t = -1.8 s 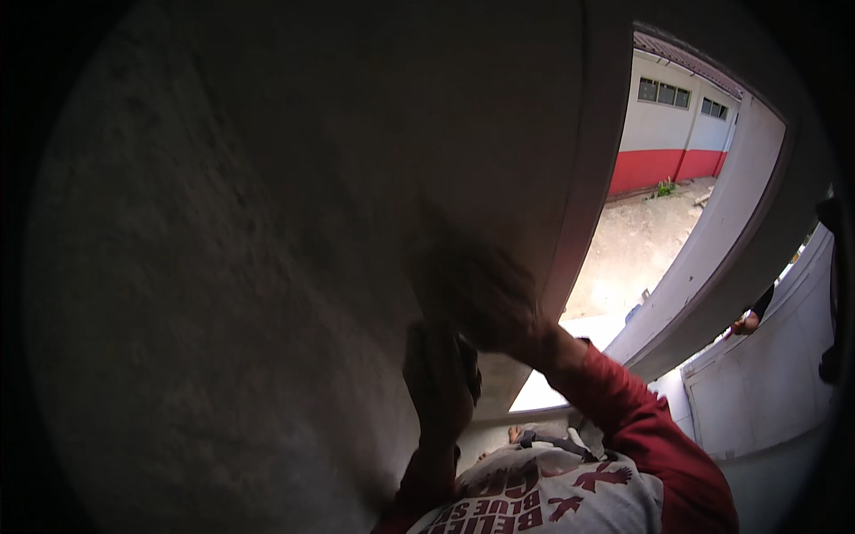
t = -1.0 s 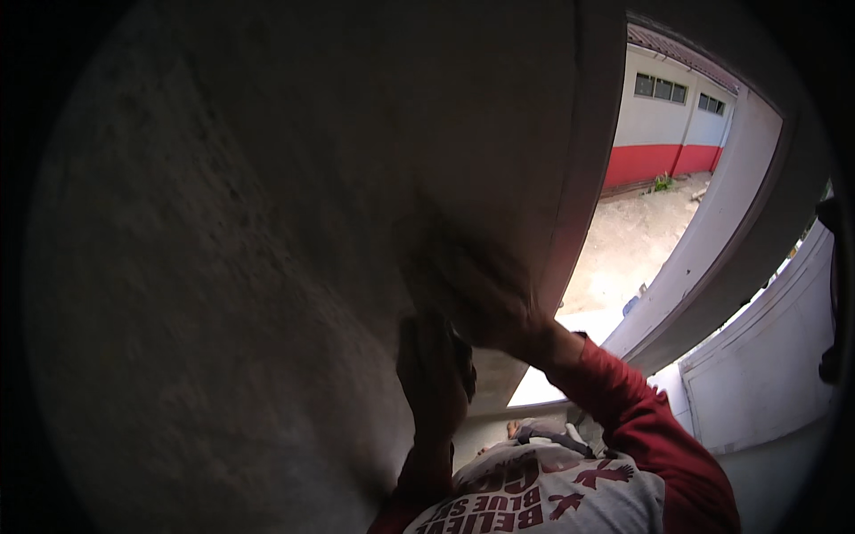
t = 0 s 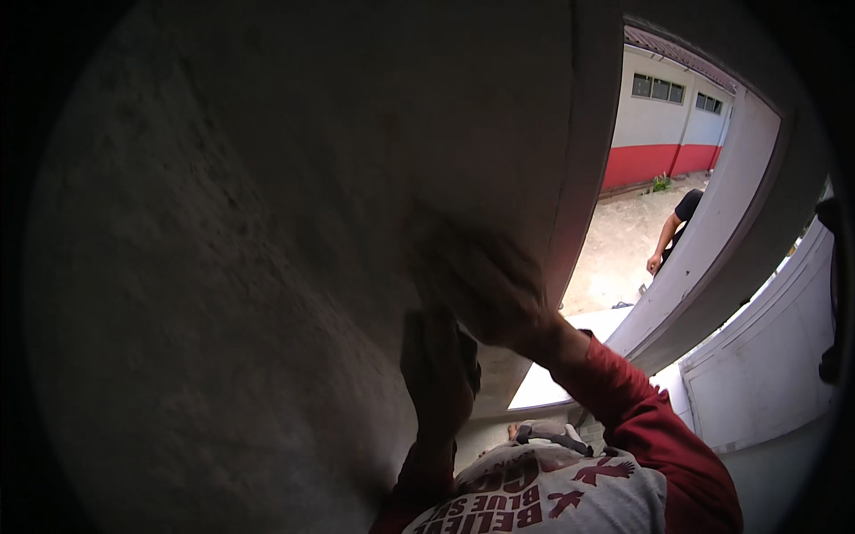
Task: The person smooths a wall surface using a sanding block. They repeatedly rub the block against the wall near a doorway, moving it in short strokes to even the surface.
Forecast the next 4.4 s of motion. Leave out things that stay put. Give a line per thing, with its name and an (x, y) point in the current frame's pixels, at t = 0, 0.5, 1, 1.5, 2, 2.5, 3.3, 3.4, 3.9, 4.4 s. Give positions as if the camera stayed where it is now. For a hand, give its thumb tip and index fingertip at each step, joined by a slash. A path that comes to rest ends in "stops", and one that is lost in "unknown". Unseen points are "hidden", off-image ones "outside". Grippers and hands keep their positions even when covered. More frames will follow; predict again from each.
metal putty knife: (434, 291) (460, 316) (448, 286) (464, 319) (457, 292) (463, 316) (467, 311) (456, 288) (463, 309) (462, 298)
left hand: (462, 335)/(460, 337) (462, 328)/(474, 344) (459, 323)/(474, 334) (473, 343)/(469, 332) (467, 328)/(476, 329) (468, 327)/(479, 331) (475, 329)/(478, 324) (470, 327)/(478, 324) (472, 323)/(476, 333) (473, 322)/(474, 320)
right hand: (455, 292)/(440, 269) (468, 299)/(456, 277) (467, 290)/(454, 265) (470, 305)/(458, 281) (473, 296)/(461, 273) (473, 300)/(463, 275) (473, 301)/(464, 277) (474, 296)/(462, 269) (474, 295)/(465, 274) (471, 290)/(461, 263)

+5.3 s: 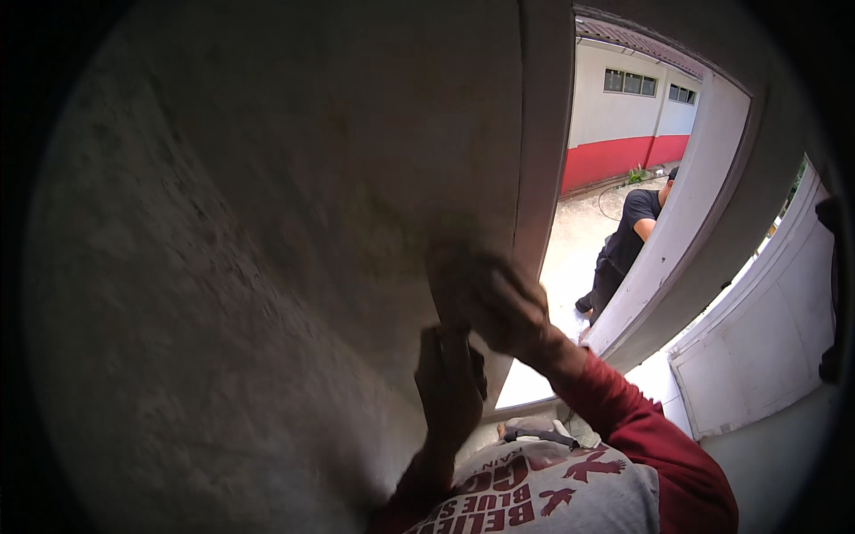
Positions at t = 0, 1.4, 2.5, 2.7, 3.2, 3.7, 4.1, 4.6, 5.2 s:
metal putty knife: (450, 307) (526, 357) (554, 373) (541, 379) (521, 387) (522, 362) (545, 280) (542, 281) (534, 251)
left hand: (459, 328)/(468, 344) (529, 371)/(515, 357) (513, 423)/(492, 412) (495, 401)/(465, 383) (500, 396)/(486, 390) (513, 351)/(507, 350) (544, 282)/(557, 289) (545, 273)/(558, 286) (551, 256)/(560, 272)
right hand: (463, 300)/(450, 278) (532, 370)/(524, 364) (571, 380)/(568, 371) (565, 383)/(558, 374) (542, 385)/(534, 390) (537, 381)/(526, 352) (565, 332)/(564, 302) (559, 342)/(563, 309) (556, 327)/(558, 294)

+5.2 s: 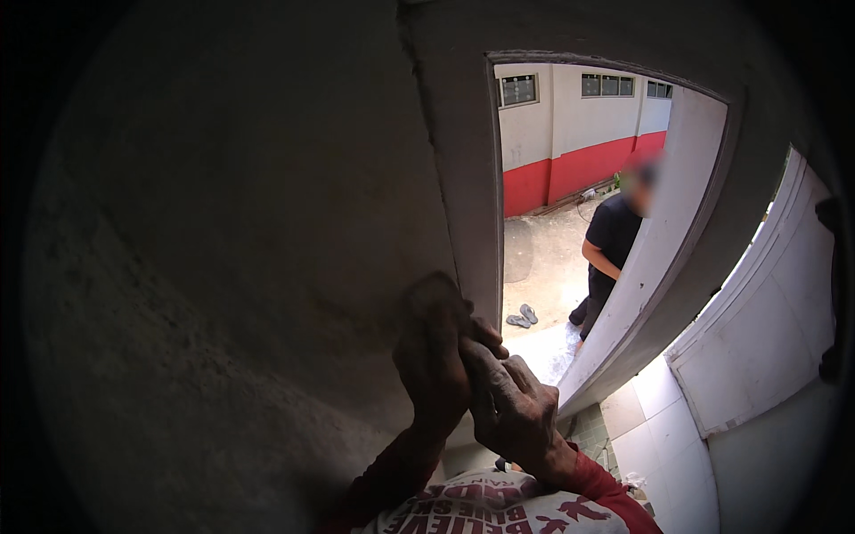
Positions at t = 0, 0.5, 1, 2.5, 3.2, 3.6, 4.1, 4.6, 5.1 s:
metal putty knife: (445, 304) (449, 311) (443, 301) (431, 331) (441, 342) (441, 342) (434, 325) (427, 336) (412, 331)
left hand: (456, 312)/(477, 324) (440, 305)/(477, 325) (438, 300)/(472, 316) (424, 372)/(453, 360) (452, 388)/(468, 392) (448, 377)/(469, 389) (450, 377)/(461, 384) (439, 377)/(457, 391) (425, 368)/(446, 387)
right hand: (481, 380)/(475, 349) (477, 377)/(472, 344) (475, 376)/(470, 342) (454, 385)/(446, 351) (446, 354)/(430, 329) (449, 350)/(439, 327) (442, 345)/(433, 321) (435, 348)/(426, 326) (434, 339)/(414, 322)

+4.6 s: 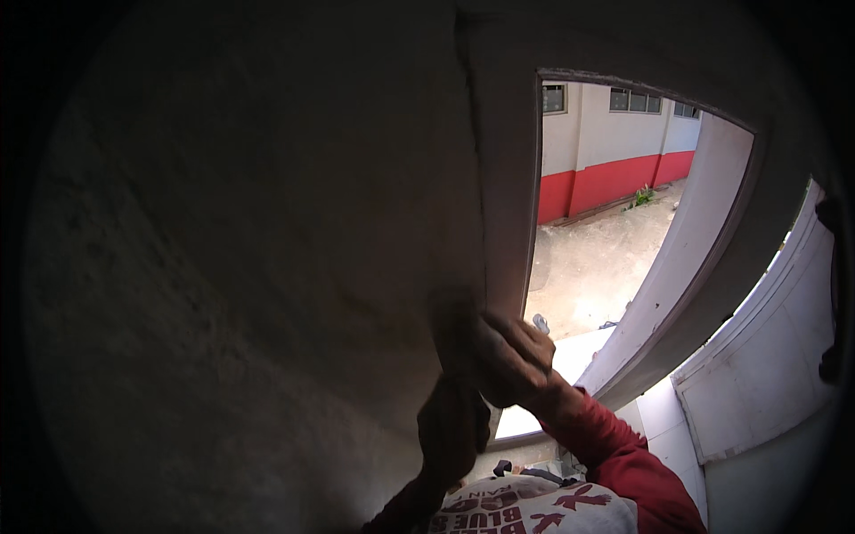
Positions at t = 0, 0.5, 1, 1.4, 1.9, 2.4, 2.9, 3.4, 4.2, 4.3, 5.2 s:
metal putty knife: (454, 339) (441, 333) (442, 342) (446, 335) (437, 310) (446, 329) (425, 307) (443, 327) (424, 323) (419, 317) (408, 316)
left hand: (460, 380)/(476, 395) (449, 370)/(467, 390) (456, 398)/(469, 389) (482, 407)/(447, 363) (493, 416)/(454, 380) (483, 400)/(441, 357) (490, 414)/(446, 371) (491, 404)/(438, 357) (480, 421)/(440, 370) (479, 425)/(437, 378) (457, 396)/(425, 368)
right hand: (462, 351)/(457, 329) (462, 343)/(447, 324) (444, 346)/(433, 359) (434, 345)/(429, 348) (429, 352)/(431, 347) (440, 333)/(431, 339) (437, 358)/(433, 330) (433, 352)/(425, 341) (430, 371)/(419, 341) (429, 370)/(418, 337) (405, 373)/(394, 322)

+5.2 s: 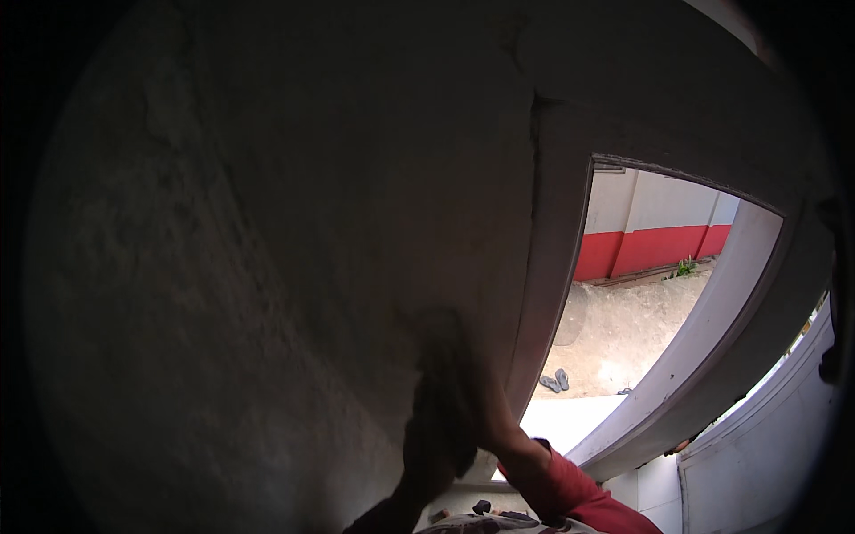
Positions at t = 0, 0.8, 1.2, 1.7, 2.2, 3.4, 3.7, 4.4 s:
metal putty knife: (442, 342) (435, 340) (451, 350) (455, 359) (438, 337) (430, 364) (419, 356) (380, 379)
left hand: (469, 424)/(445, 393) (471, 452)/(444, 403) (481, 452)/(454, 403) (476, 441)/(449, 390) (473, 452)/(447, 402) (455, 441)/(427, 396) (435, 422)/(438, 442) (383, 446)/(394, 429)
right hand: (430, 390)/(430, 343) (422, 379)/(424, 355) (438, 380)/(437, 369) (439, 377)/(439, 359) (431, 385)/(429, 359) (407, 401)/(407, 371) (392, 398)/(395, 371) (389, 414)/(385, 366)

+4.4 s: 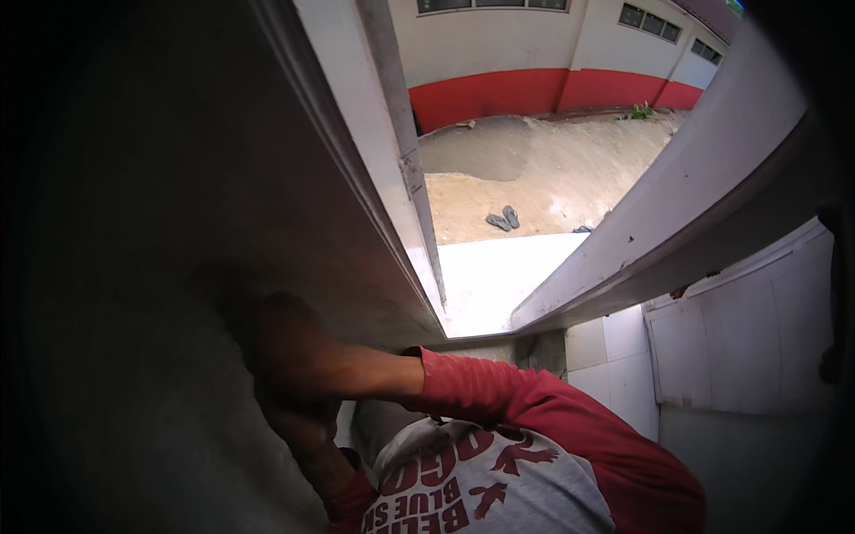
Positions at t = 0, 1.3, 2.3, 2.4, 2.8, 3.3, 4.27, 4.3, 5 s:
metal putty knife: (234, 300) (229, 220) (245, 228) (266, 228) (265, 220) (235, 203) (259, 231) (255, 212) (265, 198)
left hand: (267, 374)/(279, 345) (323, 357)/(325, 385) (285, 338)/(295, 287) (335, 337)/(324, 294) (359, 355)/(321, 295) (327, 327)/(304, 305) (343, 348)/(301, 298) (344, 345)/(299, 294) (377, 349)/(338, 304)
right hand: (247, 343)/(224, 288) (208, 274)/(218, 243) (207, 253)/(240, 276) (194, 248)/(234, 272) (203, 243)/(226, 259) (164, 257)/(182, 239) (190, 241)/(222, 256) (181, 237)/(215, 256) (177, 220)/(219, 245)

